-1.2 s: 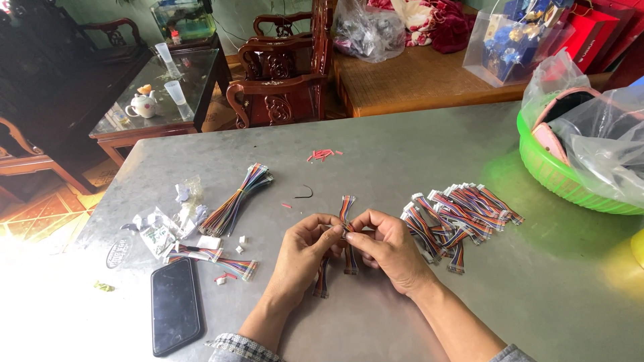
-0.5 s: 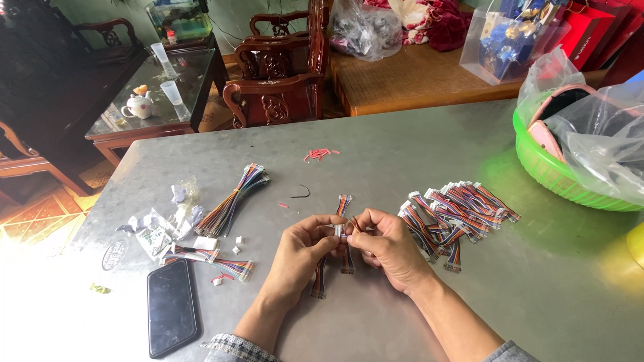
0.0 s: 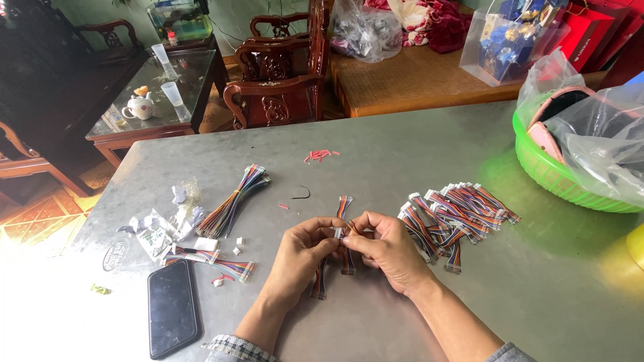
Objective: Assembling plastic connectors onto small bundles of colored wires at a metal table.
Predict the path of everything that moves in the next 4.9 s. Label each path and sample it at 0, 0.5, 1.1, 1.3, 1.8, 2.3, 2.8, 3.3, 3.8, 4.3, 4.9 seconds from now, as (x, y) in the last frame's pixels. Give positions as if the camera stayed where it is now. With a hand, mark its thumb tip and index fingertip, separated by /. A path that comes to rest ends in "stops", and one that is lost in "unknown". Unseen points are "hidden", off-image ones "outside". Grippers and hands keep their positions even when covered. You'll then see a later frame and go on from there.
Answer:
left hand: (338, 241)/(348, 232) (340, 228)/(343, 236) (342, 240)/(350, 228) (341, 240)/(351, 229) (340, 243)/(352, 230) (336, 238)/(342, 226) (339, 228)/(342, 236) (344, 239)/(350, 228) (343, 241)/(349, 232) (343, 231)/(345, 237) (344, 242)/(352, 227)

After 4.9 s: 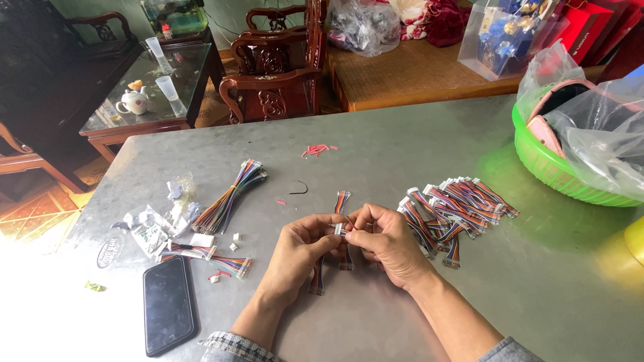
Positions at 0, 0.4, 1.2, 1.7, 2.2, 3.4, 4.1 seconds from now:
left hand: (342, 238)/(350, 223) (336, 237)/(343, 226) (337, 233)/(348, 228) (337, 232)/(349, 222) (337, 233)/(349, 224) (340, 226)/(342, 233) (338, 228)/(338, 237)

